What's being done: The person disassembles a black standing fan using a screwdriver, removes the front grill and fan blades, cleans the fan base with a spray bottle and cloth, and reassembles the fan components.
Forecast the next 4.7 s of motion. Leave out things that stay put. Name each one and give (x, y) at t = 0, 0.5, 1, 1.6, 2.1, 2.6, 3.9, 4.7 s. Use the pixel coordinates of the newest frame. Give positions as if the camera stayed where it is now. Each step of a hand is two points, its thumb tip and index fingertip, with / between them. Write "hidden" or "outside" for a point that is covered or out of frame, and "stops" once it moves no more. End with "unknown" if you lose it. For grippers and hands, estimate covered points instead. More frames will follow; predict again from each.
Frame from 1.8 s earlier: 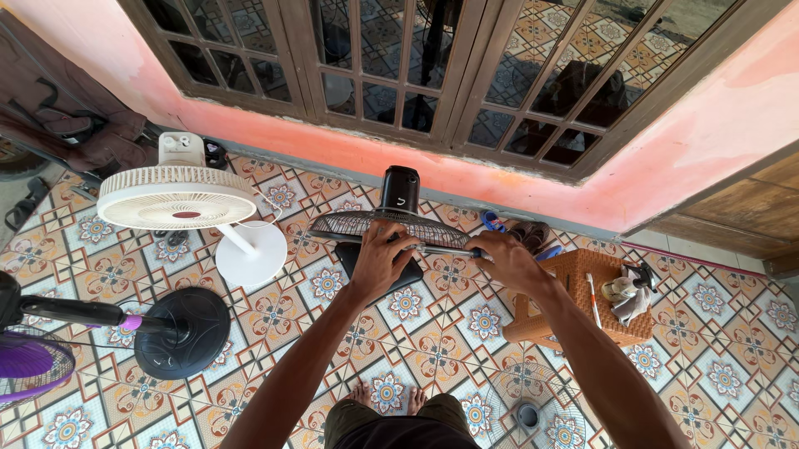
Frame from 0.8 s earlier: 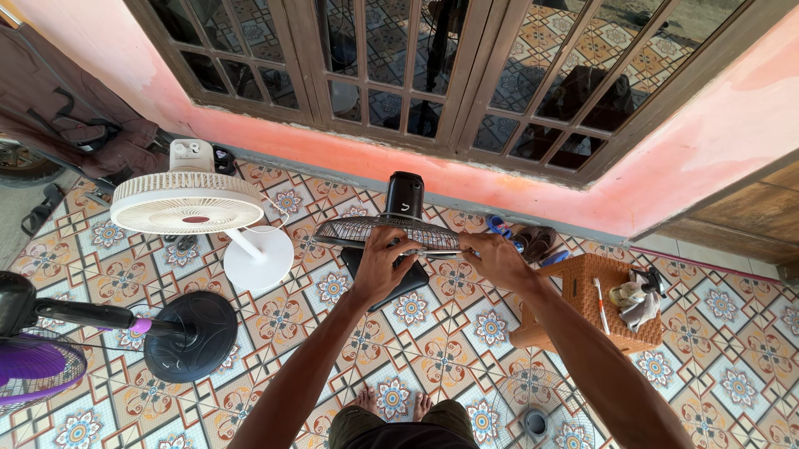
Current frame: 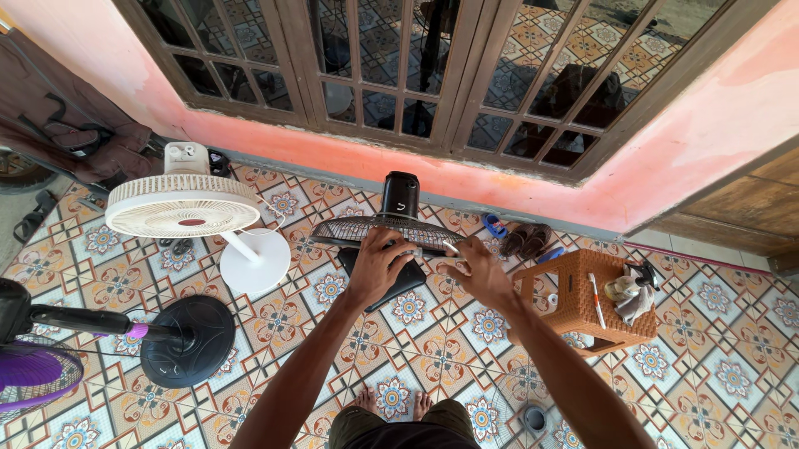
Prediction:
blue-handled screwdriver: (454, 251) (439, 265) (446, 267) (451, 277) (455, 287) (462, 272) (486, 306) outside
front wire fan grill: (390, 252) (387, 251) (391, 251) (398, 260) (403, 266) (409, 264) (423, 332) (513, 384)
black grill rim ring: (390, 247) (387, 244) (391, 245) (398, 255) (403, 259) (408, 255) (420, 324) (511, 383)
black standing fan: (395, 226) (393, 226) (397, 228) (395, 229) (399, 232) (399, 227) (364, 258) (364, 258)
left hand: (411, 259)/(412, 250) (397, 259)/(408, 243) (395, 262)/(408, 244) (395, 272)/(406, 253) (386, 266)/(393, 255) (366, 241)/(370, 237) (396, 308)/(392, 297) (503, 394)/(505, 385)
right hand: (444, 269)/(451, 256) (444, 269)/(445, 261) (446, 271)/(444, 266) (447, 269)/(447, 261) (455, 272)/(454, 267) (461, 261)/(468, 259) (475, 307)/(476, 298) outside

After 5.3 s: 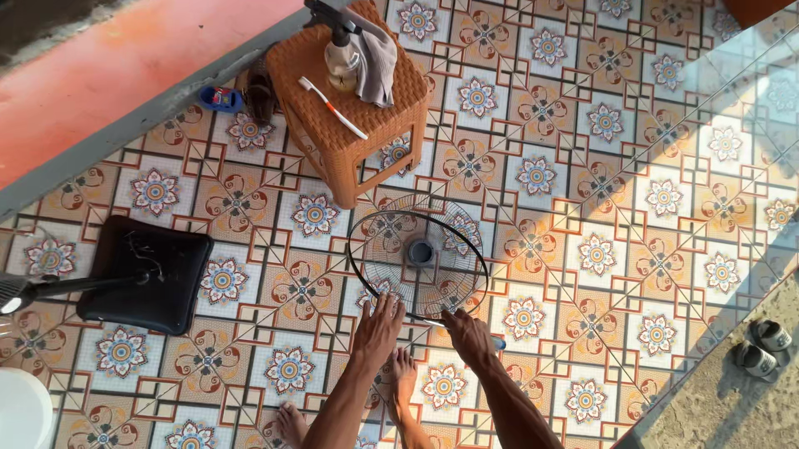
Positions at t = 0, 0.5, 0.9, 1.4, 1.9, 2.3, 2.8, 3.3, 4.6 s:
blue-handled screwdriver: (464, 333) (451, 317) (453, 328) (362, 356) outside outside (24, 438) outside (3, 378)
black grill rim ring: (418, 264) (424, 259) (456, 257) (473, 265) stops
black standing fan: (87, 282) (87, 282) (87, 282) (87, 282) (87, 282) (87, 282) (145, 247) (136, 231) (118, 244)
left hand: (387, 325)/(398, 301) (395, 337)/(398, 299) (395, 338)/(392, 300) (338, 354)/(310, 325) outside/(66, 441) outside outside outside outside
right hand: (446, 319)/(444, 318) (444, 321)/(446, 307) (437, 309)/(434, 311) (322, 334)/(329, 340) outside/(101, 447) outside outside/(2, 358) outside (32, 318)/(31, 323)

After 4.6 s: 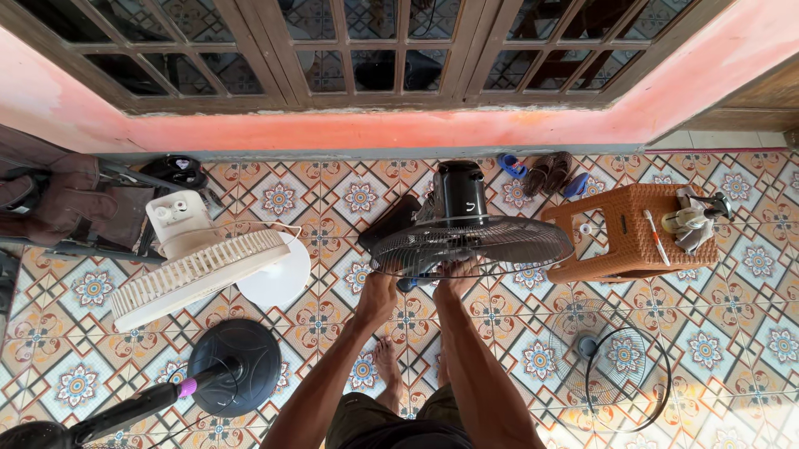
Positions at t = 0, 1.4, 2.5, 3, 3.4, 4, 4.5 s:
blue-handled screwdriver: (421, 279) (445, 291) (437, 295) (445, 299) (444, 300) (437, 292) (436, 291)
left hand: (394, 278)/(395, 282) (382, 270)/(386, 274) (381, 263)/(384, 271) (380, 263)/(381, 274) (379, 265)/(382, 274) (378, 261)/(380, 266) (382, 260)/(384, 260)

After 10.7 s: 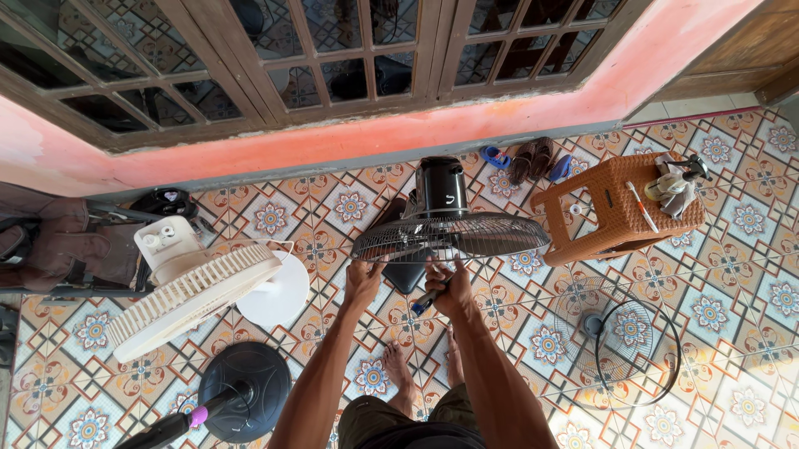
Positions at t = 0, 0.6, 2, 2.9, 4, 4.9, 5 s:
blue-handled screwdriver: (431, 297) (432, 298) (455, 297) (436, 287) (489, 328) outside outside
three-blade fan propeller: (444, 242) (445, 244) (445, 232) (450, 235) (519, 276) (711, 348) (729, 361)
left hand: (384, 258)/(376, 257) (383, 259)/(374, 275) (376, 252)/(370, 260) (428, 256)/(421, 225) (518, 313)/(517, 277) (658, 306)/(638, 304) (669, 311)/(646, 311)
right hand: (457, 260)/(435, 263) (454, 252)/(437, 261) (466, 265)/(451, 264) (447, 234)/(441, 253) (518, 270)/(504, 274) (781, 435)/(756, 436) (795, 442)/(760, 437)

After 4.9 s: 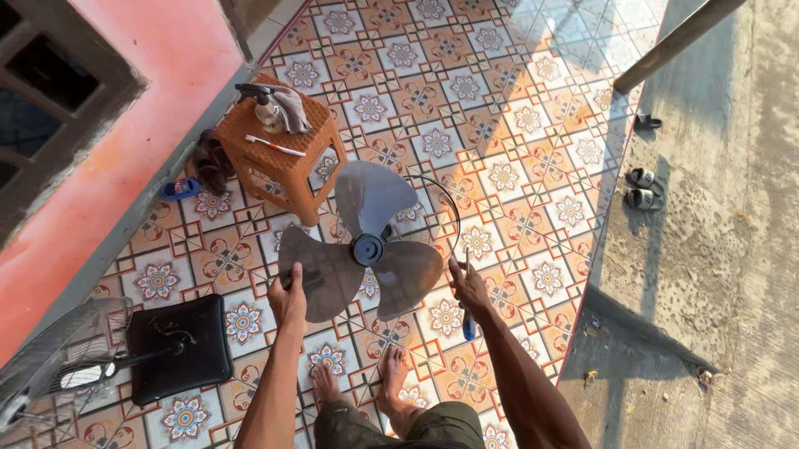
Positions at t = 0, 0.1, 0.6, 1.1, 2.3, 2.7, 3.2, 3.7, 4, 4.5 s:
blue-handled screwdriver: (468, 304) (479, 295) (489, 292) (473, 259) (441, 272) (413, 270) (326, 294) (195, 388) (171, 385) (132, 391)
three-blade fan propeller: (367, 249) (390, 242) (414, 247) (410, 239) (388, 232) stops
black standing fan: (50, 368) (50, 368) (50, 368) (50, 368) (50, 368) (50, 368) (50, 368) (50, 368) (50, 368) (111, 365)
left hand: (298, 265)/(297, 268) (321, 250)/(319, 259) (360, 260)/(356, 256) (374, 269)/(366, 263) (404, 280)/(398, 279) (387, 260)/(382, 263) (274, 318)/(276, 313) outside outside outside
right hand: (452, 262)/(456, 267) (462, 257)/(458, 264) (472, 270)/(471, 273) (457, 244)/(458, 247) (424, 256)/(425, 263) (395, 252)/(395, 262) (280, 272)/(301, 290) (139, 383)/(145, 407) (110, 404)/(123, 396) (74, 389)/(90, 384)

